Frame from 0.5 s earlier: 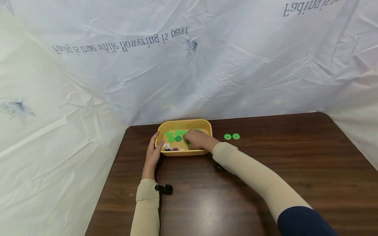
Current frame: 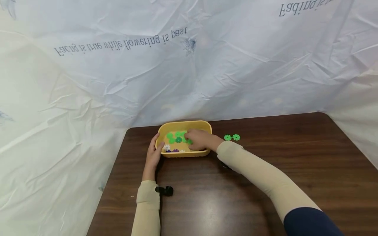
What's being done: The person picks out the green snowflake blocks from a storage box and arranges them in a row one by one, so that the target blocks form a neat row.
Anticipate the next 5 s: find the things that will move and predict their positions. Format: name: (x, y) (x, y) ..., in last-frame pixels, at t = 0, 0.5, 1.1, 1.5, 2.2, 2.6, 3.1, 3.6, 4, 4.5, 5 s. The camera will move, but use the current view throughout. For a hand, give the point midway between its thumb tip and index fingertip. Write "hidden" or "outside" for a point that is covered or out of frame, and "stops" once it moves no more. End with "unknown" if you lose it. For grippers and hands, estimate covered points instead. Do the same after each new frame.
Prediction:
light green snowflake block: (190, 142) (193, 142) (202, 138) (210, 136) (225, 137) (234, 137) (241, 135) (242, 136) stops
right hand: (188, 145) (190, 146) (200, 140) (208, 139) (224, 140) (233, 139) (241, 137) (241, 139) (242, 140) (244, 140) (232, 129)

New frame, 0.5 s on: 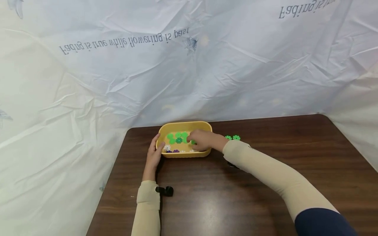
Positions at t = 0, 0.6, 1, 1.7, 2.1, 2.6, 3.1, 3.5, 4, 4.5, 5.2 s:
light green snowflake block: (194, 142) (203, 137) (211, 135) (225, 137) (234, 137) (241, 135) (242, 136) stops
right hand: (191, 145) (201, 140) (209, 138) (225, 140) (233, 139) (241, 137) (241, 139) (242, 140) (244, 140) (233, 129) (200, 131)

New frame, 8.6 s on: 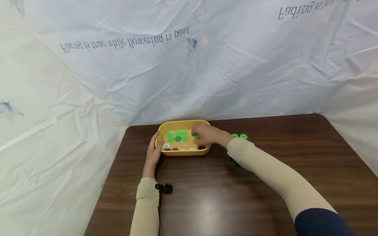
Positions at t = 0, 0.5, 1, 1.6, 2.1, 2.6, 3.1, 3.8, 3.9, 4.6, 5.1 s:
light green snowflake block: (197, 136) (206, 132) (218, 132) (233, 132) (246, 134) (253, 134) stops
right hand: (194, 139) (203, 135) (216, 135) (231, 135) (244, 137) (252, 136) (251, 137) (230, 125) (222, 125) (198, 135) (200, 139)

